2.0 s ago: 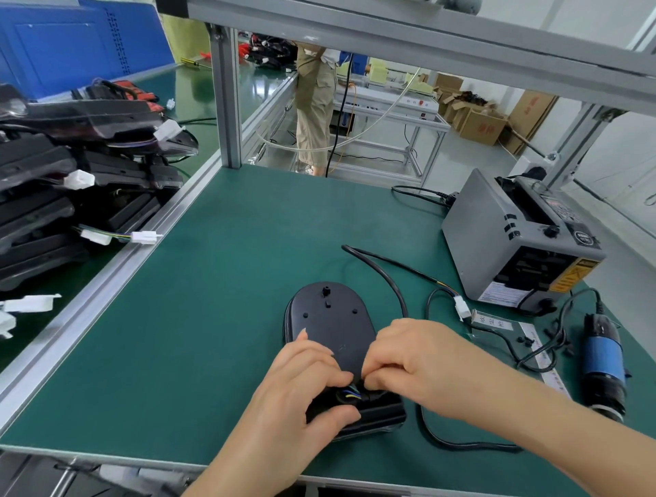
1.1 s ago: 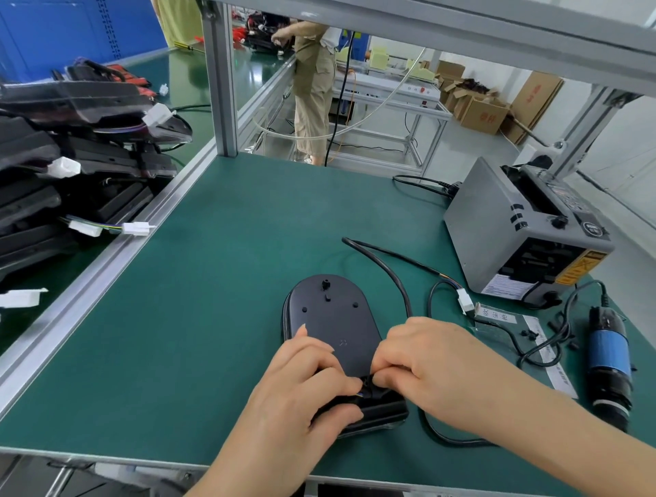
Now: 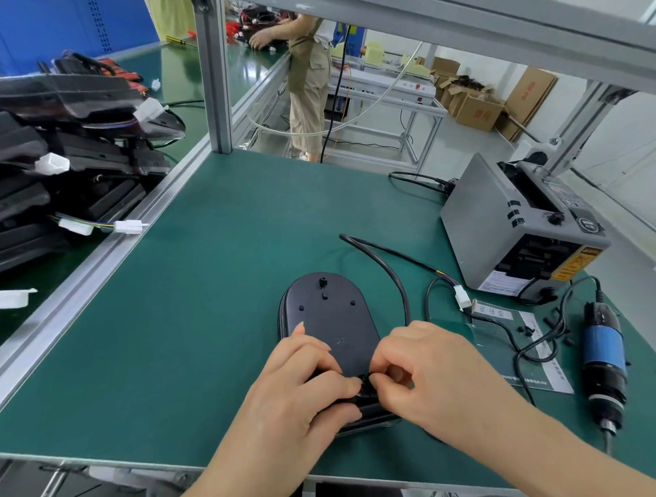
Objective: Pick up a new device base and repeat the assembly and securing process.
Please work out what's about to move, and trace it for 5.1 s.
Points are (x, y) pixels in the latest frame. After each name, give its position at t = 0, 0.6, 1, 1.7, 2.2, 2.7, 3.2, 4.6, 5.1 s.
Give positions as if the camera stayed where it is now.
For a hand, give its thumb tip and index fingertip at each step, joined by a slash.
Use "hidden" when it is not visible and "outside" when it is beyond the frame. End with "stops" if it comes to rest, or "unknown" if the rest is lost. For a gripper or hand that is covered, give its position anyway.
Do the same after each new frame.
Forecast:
black device base with cable: (335, 345) (336, 349) (337, 348) (342, 354) (344, 353) (349, 355) (347, 355) (344, 353) (342, 352)
blue and black electric screwdriver: (604, 359) (604, 359) (604, 359) (604, 359) (604, 359) (604, 359) (624, 375) (485, 236) (475, 237)
left hand: (356, 396)/(353, 389) (351, 398)/(355, 388) (370, 408)/(370, 391) (363, 396)/(366, 399) (370, 398)/(368, 397) (371, 398)/(368, 396) (371, 398)/(370, 399) (368, 395)/(368, 397) (366, 396)/(367, 397)
right hand: (373, 377)/(377, 384) (356, 364)/(363, 364) (357, 374)/(371, 365) (361, 379)/(375, 374) (351, 357)/(369, 369) (595, 332)/(636, 353) (580, 352)/(600, 357) (448, 196)/(450, 203) (433, 197)/(435, 203)

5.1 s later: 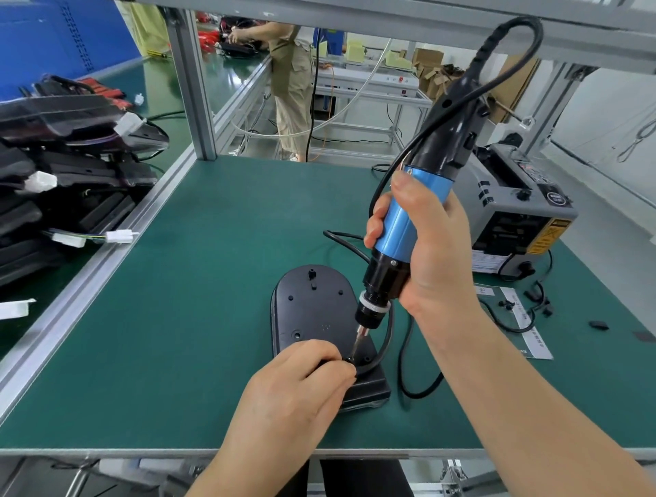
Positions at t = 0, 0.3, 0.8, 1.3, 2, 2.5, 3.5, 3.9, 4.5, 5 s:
blue and black electric screwdriver: (412, 210) (402, 211) (391, 217) (401, 213) outside (586, 321) (575, 315) (562, 316) stops
right hand: (386, 181)/(391, 186) (372, 185)/(375, 188) (358, 192)/(364, 198) (367, 188)/(371, 190) (613, 223)/(603, 249) (536, 279)/(563, 296) (564, 295)/(576, 291) (583, 259)/(576, 262) (516, 232)/(509, 244) (513, 229)/(515, 233)

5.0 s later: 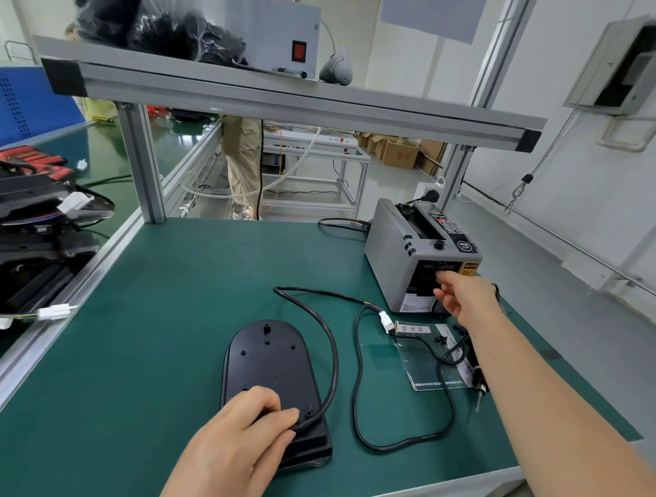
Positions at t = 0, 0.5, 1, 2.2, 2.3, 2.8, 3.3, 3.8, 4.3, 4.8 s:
black device base with cable: (275, 383) (274, 384) (271, 395) (272, 402) (273, 402) (275, 403) (274, 401) (271, 398) stops
small piece of black tape: hidden hidden (303, 358) (244, 392) (244, 393) (249, 391) (250, 390) hidden hidden hidden
left hand: (292, 427)/(298, 423) (292, 433)/(299, 426) (233, 378)/(248, 372) (227, 394)/(232, 346) (228, 392)/(233, 346) (236, 380)/(237, 345) (235, 379)/(237, 344) (247, 371)/(238, 334) (251, 362)/(226, 317) (243, 359)/(232, 325)
right hand: (436, 273)/(438, 277) (438, 275)/(442, 277) (301, 362)/(314, 360) (240, 386)/(243, 388) (239, 387)/(242, 388) (240, 386)/(251, 384) (257, 365)/(251, 369) (277, 360)/(252, 354) (281, 366)/(256, 359) (383, 308)/(394, 313)

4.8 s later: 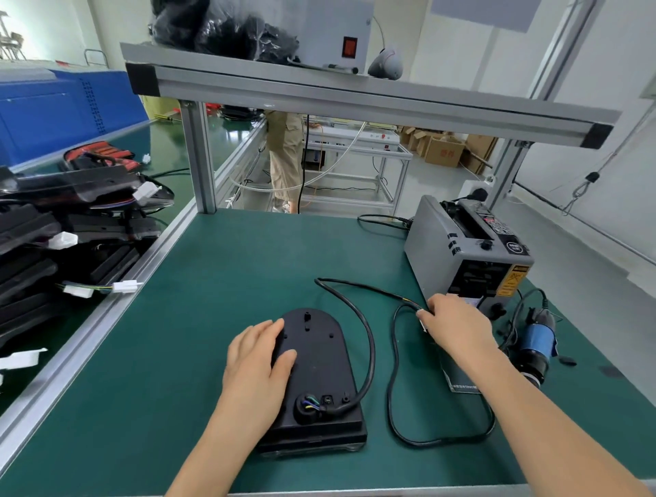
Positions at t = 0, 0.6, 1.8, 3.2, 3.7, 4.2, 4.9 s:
black device base with cable: (313, 379) (312, 379) (301, 347) (34, 132) (17, 142) (23, 136) (21, 138)
left hand: (285, 342)/(276, 310) (255, 370)/(239, 351) (310, 375)/(301, 356) (55, 119)/(68, 145) (32, 128)/(60, 162) (25, 136)/(51, 150) (20, 134)/(47, 150)
right hand: (423, 306)/(433, 312) (396, 330)/(394, 340) (331, 318)/(329, 338) (301, 321)/(290, 319) (300, 325)/(288, 323) stops

